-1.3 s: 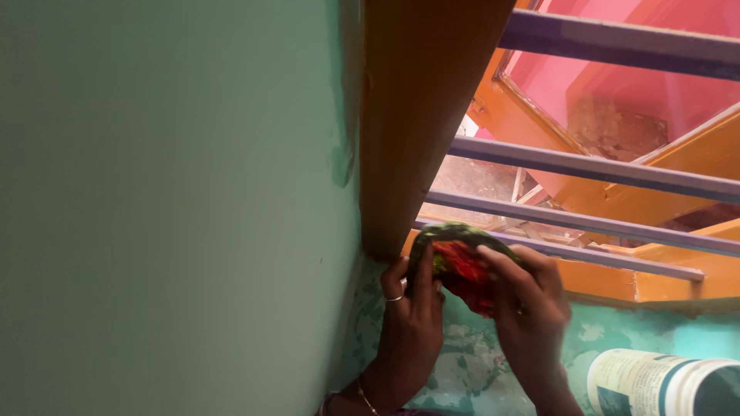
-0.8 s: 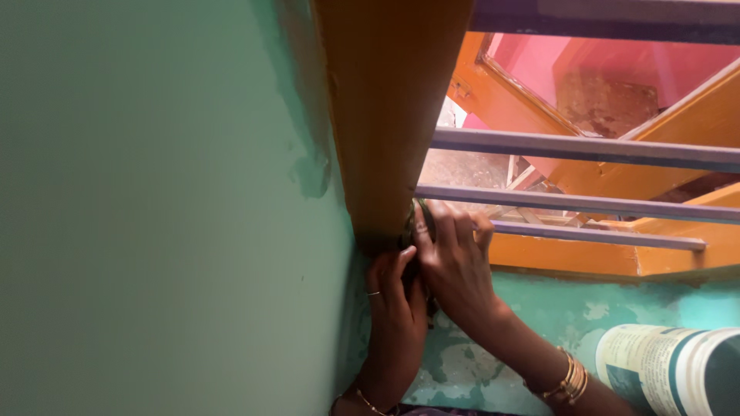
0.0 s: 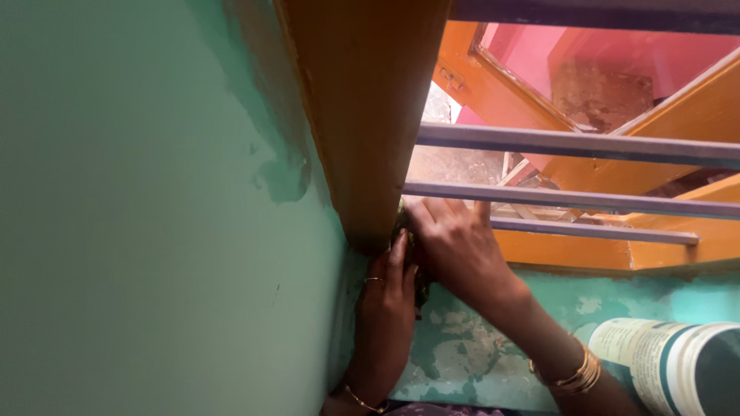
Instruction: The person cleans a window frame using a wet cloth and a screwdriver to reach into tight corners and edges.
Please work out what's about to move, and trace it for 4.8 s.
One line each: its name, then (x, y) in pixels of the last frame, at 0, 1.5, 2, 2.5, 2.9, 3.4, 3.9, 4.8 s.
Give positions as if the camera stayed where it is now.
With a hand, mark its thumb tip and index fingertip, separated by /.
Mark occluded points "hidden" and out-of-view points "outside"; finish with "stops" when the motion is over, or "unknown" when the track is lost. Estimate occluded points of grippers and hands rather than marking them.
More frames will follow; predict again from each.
green and red patterned cloth: (407, 240) (413, 232) (425, 235) (404, 235) (405, 227) (411, 221) (413, 211) (420, 223)
left hand: (414, 269)/(402, 233) (409, 272)/(408, 244) (415, 281)/(410, 249) (404, 273)/(399, 247) (405, 278)/(395, 246) (408, 270)/(401, 237) (413, 279)/(404, 236) (436, 269)/(419, 239)
right hand: (418, 235)/(410, 204) (425, 240)/(419, 217) (441, 227)/(438, 203) (410, 250)/(409, 220) (411, 249)/(412, 205) (418, 240)/(412, 200) (414, 236)/(416, 187) (437, 249)/(425, 204)

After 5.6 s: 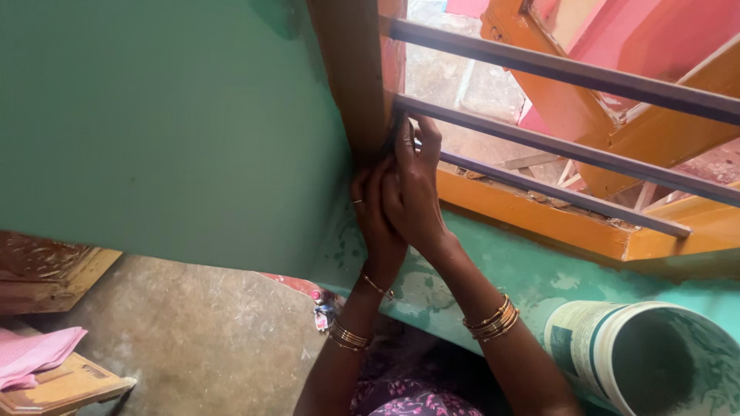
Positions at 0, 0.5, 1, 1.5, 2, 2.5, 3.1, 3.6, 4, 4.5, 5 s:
green and red patterned cloth: (391, 141) (399, 151) (395, 150) (398, 151) (399, 150) (402, 155) (401, 170) (409, 201) (392, 176) (393, 184) (393, 183)
left hand: (412, 193)/(385, 162) (395, 194)/(383, 166) (401, 198)/(384, 166) (397, 197)/(386, 168) (400, 199)/(384, 167) (408, 201)/(390, 169) (413, 210)/(397, 183) (396, 216)/(395, 195) (401, 220)/(375, 183) (381, 218)/(382, 183) (379, 220)/(384, 189)
right hand: (398, 169)/(400, 115) (399, 170)/(404, 132) (402, 182)/(398, 126) (402, 176)/(400, 132) (402, 184)/(405, 121) (406, 176)/(407, 142) (409, 195)/(401, 165) (431, 208)/(421, 180) (399, 207)/(399, 164) (392, 210)/(396, 176) (407, 203)/(402, 172)

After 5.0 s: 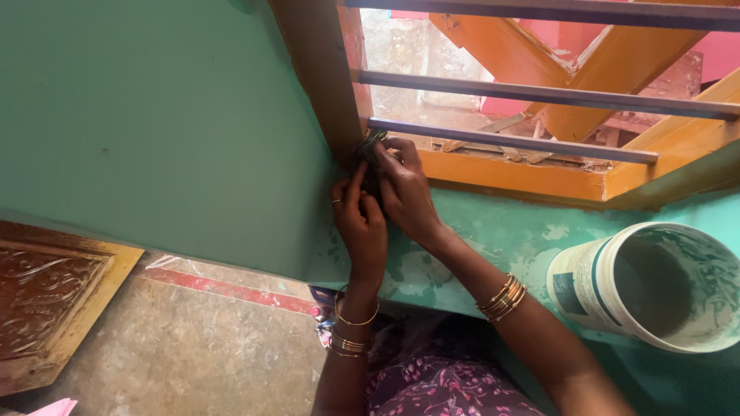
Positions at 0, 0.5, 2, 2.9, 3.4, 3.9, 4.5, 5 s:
green and red patterned cloth: (370, 156) (372, 153) (372, 151) (389, 156) (377, 153) (374, 159) (391, 148) (374, 113)
left hand: (364, 195)/(362, 165) (365, 196)/(367, 165) (363, 191)/(362, 161) (387, 192)/(384, 165) (385, 201)/(376, 171) (387, 197)/(382, 179) (389, 187)/(379, 155) (397, 167)/(373, 131)
right hand: (388, 173)/(376, 144) (378, 173)/(375, 145) (371, 175)/(374, 147) (398, 157)/(400, 142) (380, 167)/(379, 136) (381, 181)/(371, 167) (407, 157)/(389, 129) (383, 127)/(378, 79)

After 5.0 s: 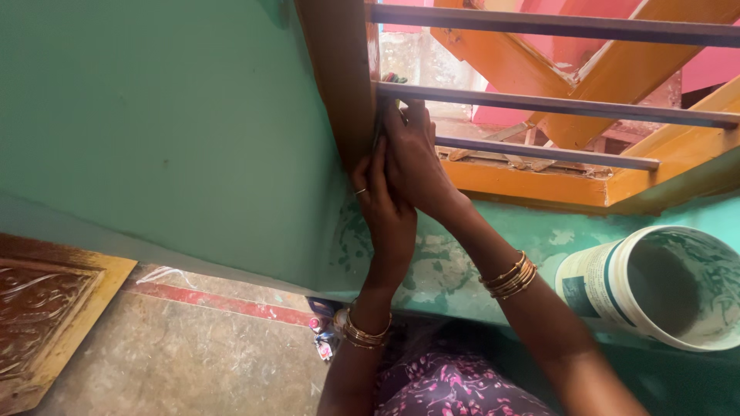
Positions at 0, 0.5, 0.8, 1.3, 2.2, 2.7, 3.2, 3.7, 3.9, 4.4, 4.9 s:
green and red patterned cloth: (380, 125) (385, 128) (383, 124) (385, 130) (380, 147) (394, 176) (383, 160) (419, 164) (435, 166) (427, 163) (426, 168)
left hand: (401, 177)/(379, 142) (401, 173)/(386, 144) (395, 178)/(376, 147) (387, 177)/(380, 144) (374, 178)/(370, 149) (374, 177)/(375, 156) (374, 181)/(387, 165) (404, 178)/(403, 156) (422, 182)/(417, 160) (429, 180)/(400, 147) (419, 162)/(419, 134)
right hand: (388, 139)/(385, 93) (391, 144)/(390, 123) (390, 143)/(389, 97) (389, 145)/(388, 124) (390, 150)/(393, 125) (382, 141)/(390, 130) (394, 134)/(392, 121) (440, 141)/(440, 126) (455, 146)/(457, 130) (457, 179)/(468, 160) (461, 176)/(465, 159)

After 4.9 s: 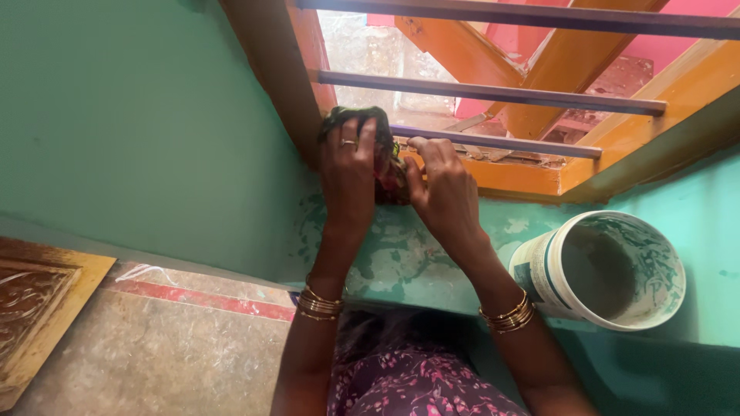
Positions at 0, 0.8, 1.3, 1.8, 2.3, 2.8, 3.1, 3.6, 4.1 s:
green and red patterned cloth: (377, 153) (385, 155) (398, 159) (398, 172) (403, 182) (404, 160) (425, 166) (467, 165) (492, 162)
left hand: (372, 148)/(370, 119) (373, 135)/(372, 115) (406, 136)/(388, 126) (417, 113)/(399, 140) (442, 116)/(423, 140) (393, 138)/(391, 122) (417, 139)/(418, 131) (460, 139)/(459, 133) (485, 140)/(477, 134)
right hand: (408, 159)/(412, 142) (408, 170)/(413, 156) (408, 176)/(414, 172) (405, 177)/(411, 168) (411, 177)/(419, 168) (431, 152)/(437, 145) (442, 155)/(449, 147) (469, 188)/(481, 170) (507, 177)/(509, 166)

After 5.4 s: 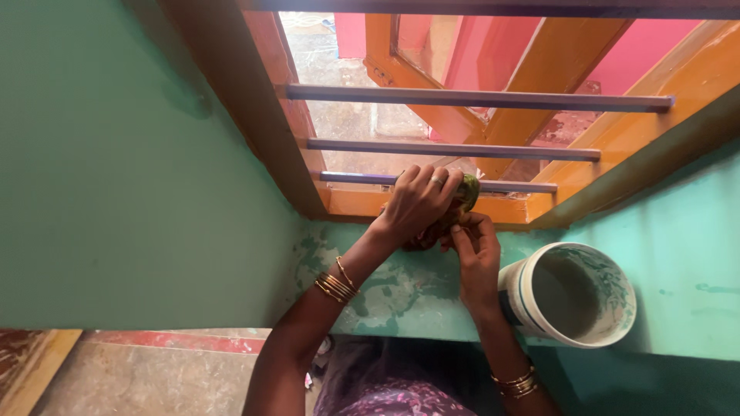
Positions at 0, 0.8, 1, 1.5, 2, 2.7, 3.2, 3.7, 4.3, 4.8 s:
green and red patterned cloth: (449, 214) (445, 218) (446, 220) (456, 221) (460, 220) (462, 218) (469, 221) (476, 217) (489, 216) (495, 212)
left hand: (450, 187)/(454, 170) (467, 179)/(451, 184) (467, 187)/(456, 191) (462, 203)/(478, 179) (478, 188)/(464, 179) (479, 196)/(483, 176) (486, 191)/(480, 183) (495, 193)/(473, 188) (496, 197)/(509, 175) (516, 181)/(490, 187)
right hand: (456, 229)/(457, 221) (463, 229)/(462, 220) (460, 229)/(459, 221) (460, 232)/(460, 225) (467, 234)/(466, 222) (464, 231)/(463, 224) (468, 233)/(468, 223) (469, 231)/(470, 221) (466, 235)/(475, 221) (470, 231)/(481, 214)

